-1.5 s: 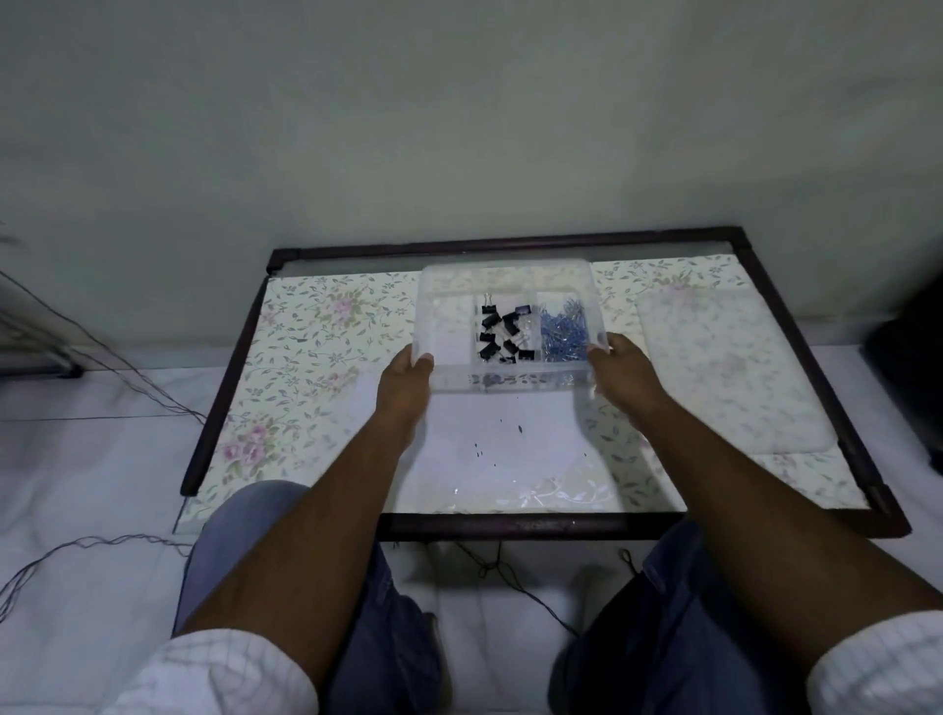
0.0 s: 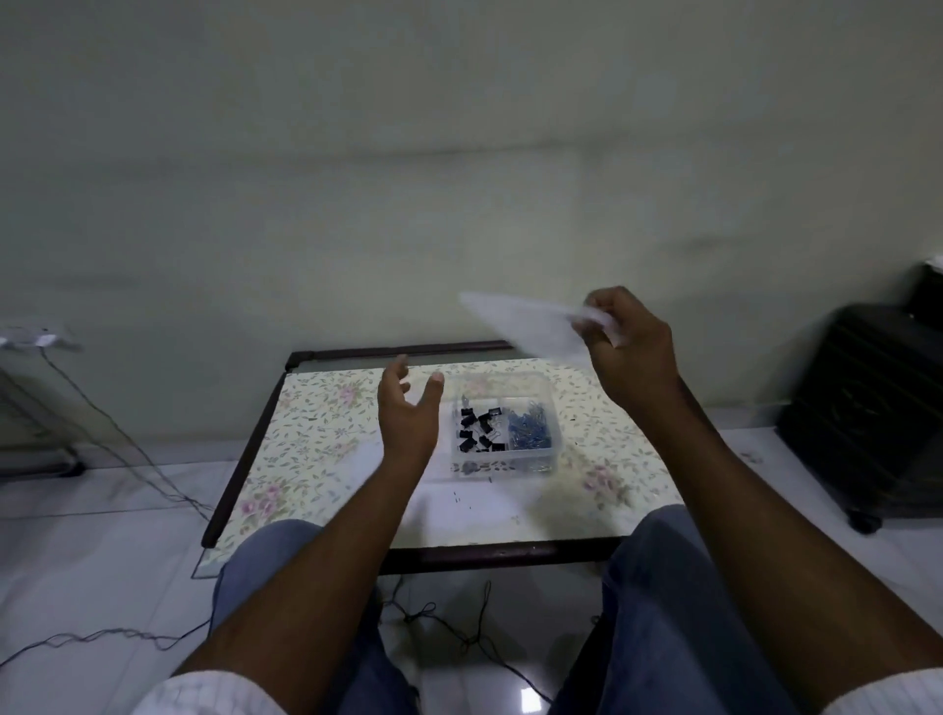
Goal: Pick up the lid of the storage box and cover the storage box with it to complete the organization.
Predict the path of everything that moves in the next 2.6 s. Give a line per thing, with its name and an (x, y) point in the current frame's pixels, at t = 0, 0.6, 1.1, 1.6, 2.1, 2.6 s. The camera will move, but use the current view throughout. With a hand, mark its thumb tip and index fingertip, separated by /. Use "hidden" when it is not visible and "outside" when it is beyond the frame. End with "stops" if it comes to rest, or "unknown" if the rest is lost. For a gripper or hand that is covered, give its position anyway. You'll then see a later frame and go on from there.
translucent plastic lid: (539, 326) (476, 400) (481, 413) stops
left hand: (438, 375)/(410, 359) (402, 407)/(396, 398) (424, 415)/(400, 400) (429, 388)/(407, 368) (459, 392)/(443, 369) (430, 414)/(406, 417)
right hand: (583, 324)/(588, 315) (544, 395)/(551, 390) (535, 403)/(556, 394) (521, 382)/(545, 364) (493, 384)/(504, 366) (514, 406)/(548, 385)

